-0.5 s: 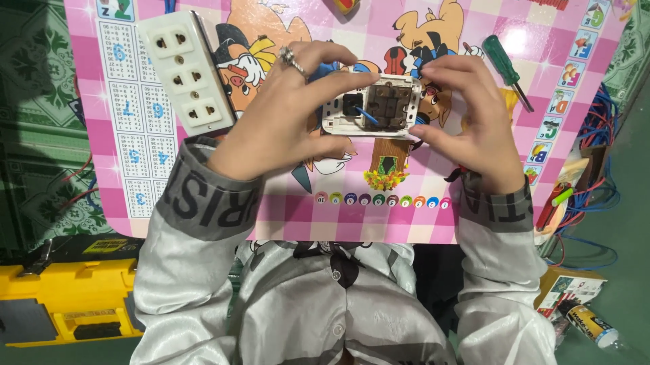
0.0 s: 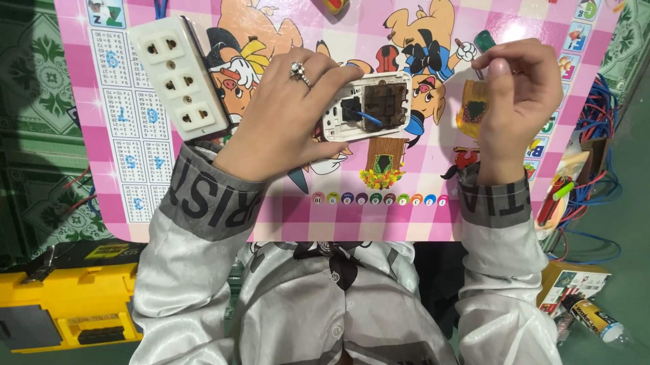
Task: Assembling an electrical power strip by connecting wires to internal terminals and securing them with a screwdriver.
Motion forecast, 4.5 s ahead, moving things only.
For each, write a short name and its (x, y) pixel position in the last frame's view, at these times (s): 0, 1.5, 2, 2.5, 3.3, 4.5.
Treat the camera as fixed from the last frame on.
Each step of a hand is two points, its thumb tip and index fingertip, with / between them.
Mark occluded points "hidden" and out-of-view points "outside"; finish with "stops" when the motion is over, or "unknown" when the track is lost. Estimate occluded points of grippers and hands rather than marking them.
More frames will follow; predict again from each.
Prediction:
white socket plate with brown module and blue wire: (367, 105) (373, 101) (371, 103) (372, 103) (283, 40) (310, 50)
left hand: (342, 144)/(356, 72) (358, 137)/(344, 67) (344, 139)/(356, 73) (349, 141)/(356, 76) (267, 93)/outside (296, 94)/(223, 28)
right hand: (497, 59)/(493, 57) (474, 66)/(467, 65) (391, 128)/(398, 111) (400, 117)/(397, 112) (499, 41)/(495, 35) (447, 51)/(443, 46)

